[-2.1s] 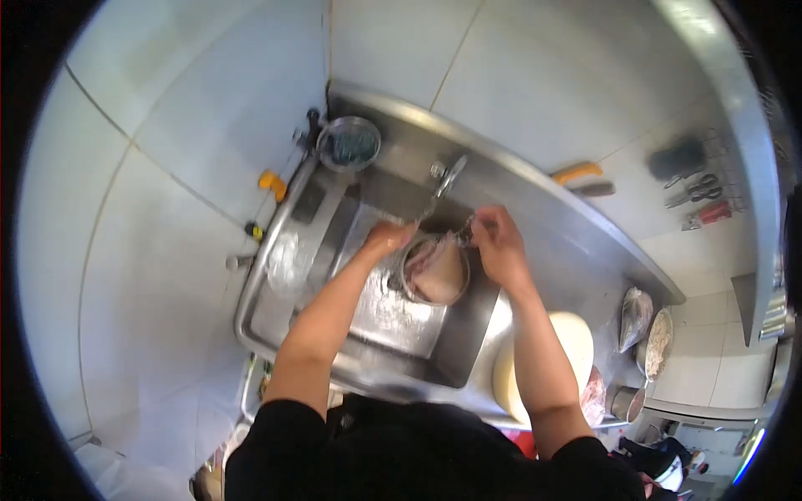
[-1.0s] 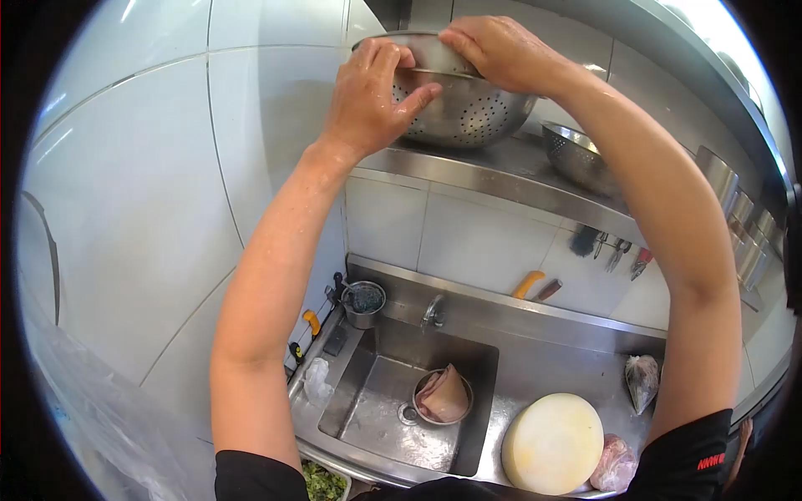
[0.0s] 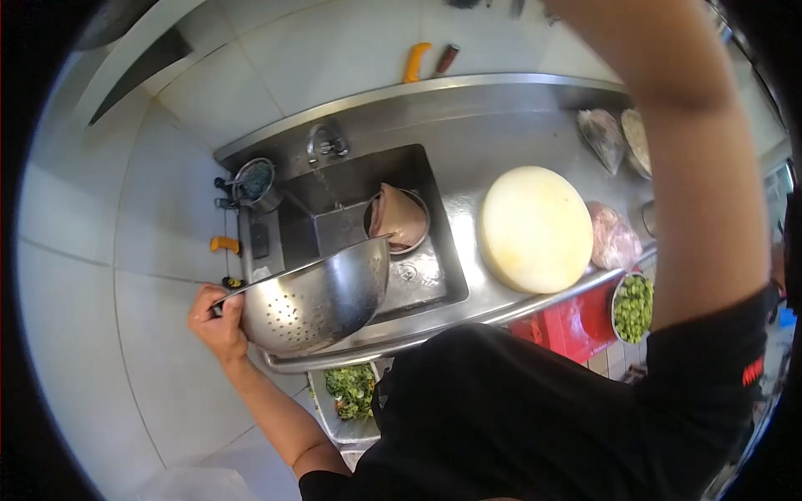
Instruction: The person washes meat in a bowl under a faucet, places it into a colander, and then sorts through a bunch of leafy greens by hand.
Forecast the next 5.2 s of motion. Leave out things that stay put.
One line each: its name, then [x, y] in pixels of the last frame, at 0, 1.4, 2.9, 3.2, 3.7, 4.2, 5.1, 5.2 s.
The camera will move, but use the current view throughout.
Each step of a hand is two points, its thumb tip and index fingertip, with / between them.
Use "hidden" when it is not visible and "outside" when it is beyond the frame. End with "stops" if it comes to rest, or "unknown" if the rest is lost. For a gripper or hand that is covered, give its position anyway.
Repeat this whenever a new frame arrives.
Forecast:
large perforated steel colander: hidden [487, 135] [551, 165] [562, 208] [556, 222] stops
clear plastic meat bag with writing: [613, 237] [613, 237] [669, 228] [676, 200] [580, 186] [549, 210] [556, 201] [554, 200]
raw pink meat pieces: [612, 238] [612, 238] [670, 228] [676, 201] [580, 189] [550, 212] [553, 198] [552, 197]

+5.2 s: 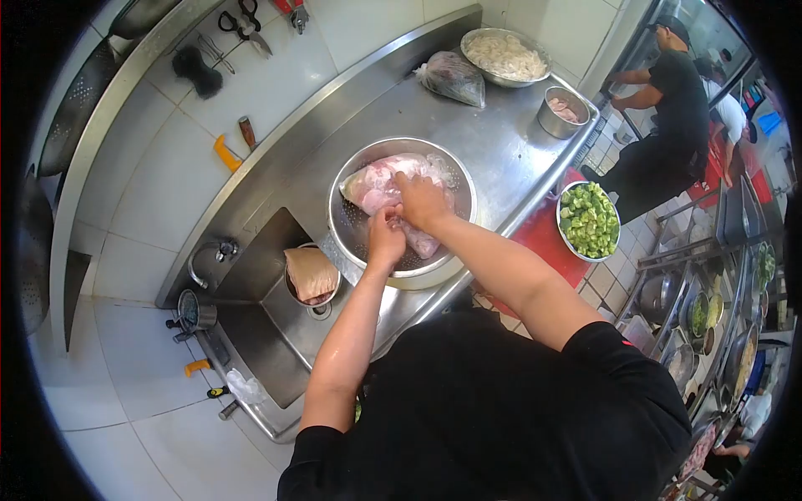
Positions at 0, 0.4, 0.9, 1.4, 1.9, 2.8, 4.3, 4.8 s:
clear plastic meat bag with writing: [393, 192] [398, 197] [398, 204] [406, 199] [413, 195] [394, 222] [410, 197] [410, 201]
raw pink meat pieces: [388, 192] [395, 197] [395, 206] [402, 202] [405, 197] [395, 225] [403, 195] [403, 198]
left hand: [400, 227]/[393, 211] [408, 240]/[399, 206] [413, 247]/[409, 230] [399, 229]/[395, 234] [409, 224]/[407, 225] [347, 253]/[342, 244] [389, 255]/[390, 224] [392, 257]/[402, 225]
right hand: [402, 208]/[404, 180] [413, 195]/[416, 177] [419, 186]/[419, 180] [414, 244]/[410, 191] [408, 237]/[405, 194] [549, 287]/[552, 279] [400, 220]/[399, 199] [396, 215]/[396, 199]

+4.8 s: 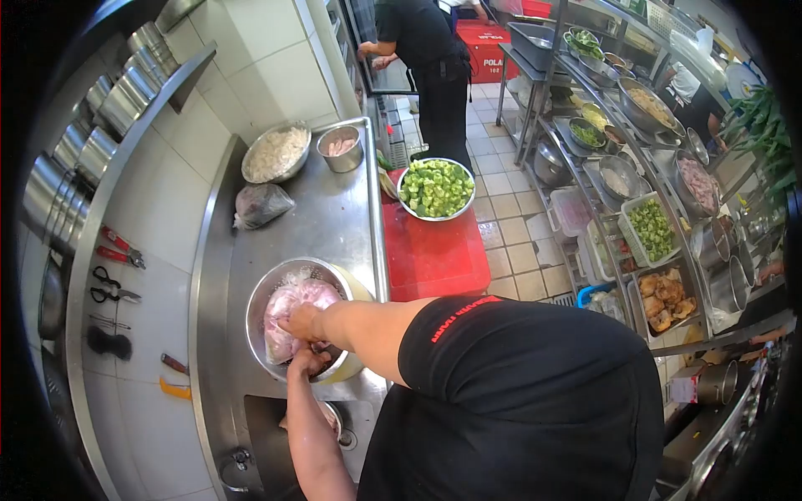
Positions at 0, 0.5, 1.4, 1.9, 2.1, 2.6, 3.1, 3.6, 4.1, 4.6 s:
large perforated steel colander: [298, 319] [298, 319] [298, 319] [308, 328] [307, 331] [302, 328] [299, 398] [331, 489] [347, 472] [360, 468]
clear plastic meat bag with writing: [296, 314] [293, 317] [305, 324] [307, 328] [311, 331] [258, 334] [216, 373] [263, 397] [272, 432] [295, 435]
raw pink meat pieces: [293, 317] [290, 320] [313, 330] [316, 334] [318, 334] [305, 323] [310, 390] [336, 485] [349, 471] [362, 467]
left hand: [330, 359]/[316, 334] [332, 347]/[319, 333] [327, 353]/[319, 353] [306, 377]/[295, 381] [322, 373]/[330, 369] [326, 363]/[331, 359] [344, 425]/[343, 419] [362, 480]/[360, 476] [365, 457]/[363, 452] [322, 463]/[333, 449]
right hand: [299, 331]/[290, 322] [299, 325]/[292, 314] [272, 300]/[272, 300] [292, 295]/[304, 292] [288, 297]/[308, 298] [223, 310]/[233, 307] [176, 292]/[177, 306] [240, 340]/[236, 352] [259, 381]/[252, 388] [254, 391]/[254, 405]

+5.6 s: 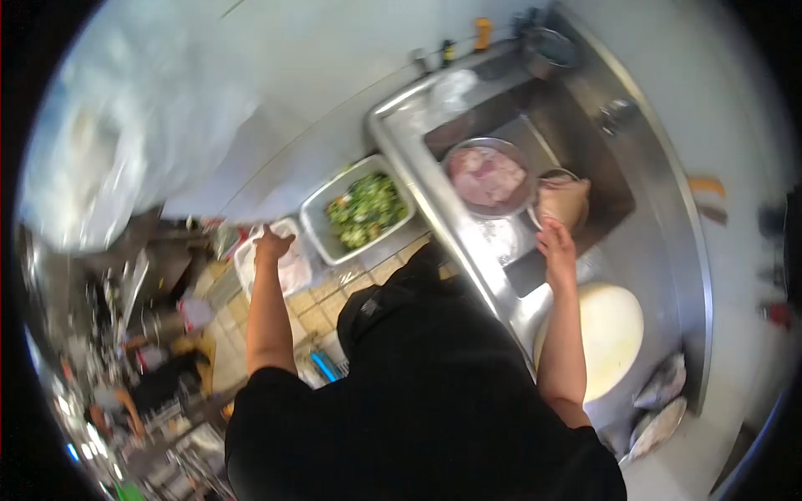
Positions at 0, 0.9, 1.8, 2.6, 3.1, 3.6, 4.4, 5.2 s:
curved chrome faucet: [614, 116] [605, 111] [606, 116] [649, 122] [694, 233] stops
left hand: [295, 235]/[263, 220] [608, 114]/[604, 119] [596, 126]/[591, 134] [609, 105]/[600, 112] [598, 114]/[594, 111] [617, 358]/[635, 339] [502, 471]/[510, 468] outside
right hand: [547, 228]/[546, 222] [568, 268]/[561, 266] [566, 93]/[559, 95] [637, 222]/[631, 224] [566, 452]/[556, 449] [338, 439]/[340, 435] [301, 366]/[299, 361] [335, 396]/[331, 391]

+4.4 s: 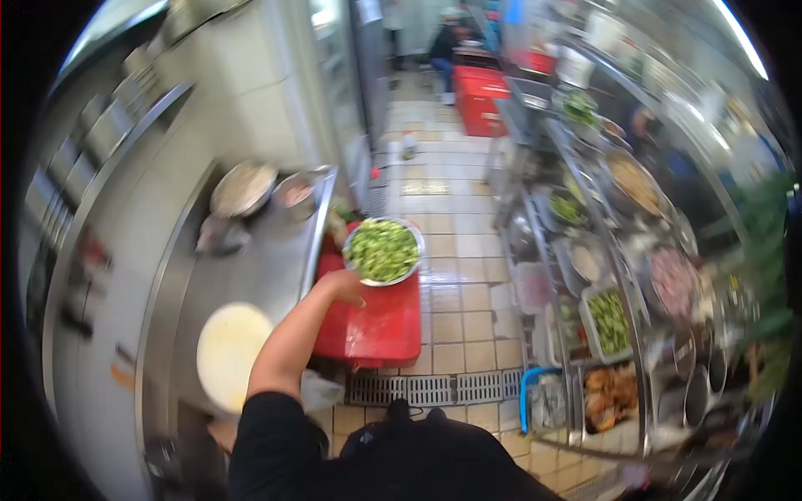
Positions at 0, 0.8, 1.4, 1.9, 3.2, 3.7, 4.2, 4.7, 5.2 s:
nested small steel bowls: hidden hidden hidden hidden [145, 255] [314, 307] [341, 300] [393, 316] [425, 337]
left hand: [367, 291]/[363, 283] [430, 159]/[424, 146] [134, 268]/[132, 265] unknown
right hand: [522, 459]/[522, 463] [511, 419]/[512, 424] [459, 366]/[464, 370] [447, 359]/[453, 363] [239, 260]/[214, 267] [363, 292]/[320, 289] [393, 287]/[350, 280] [443, 311]/[397, 292] [473, 329]/[427, 309]

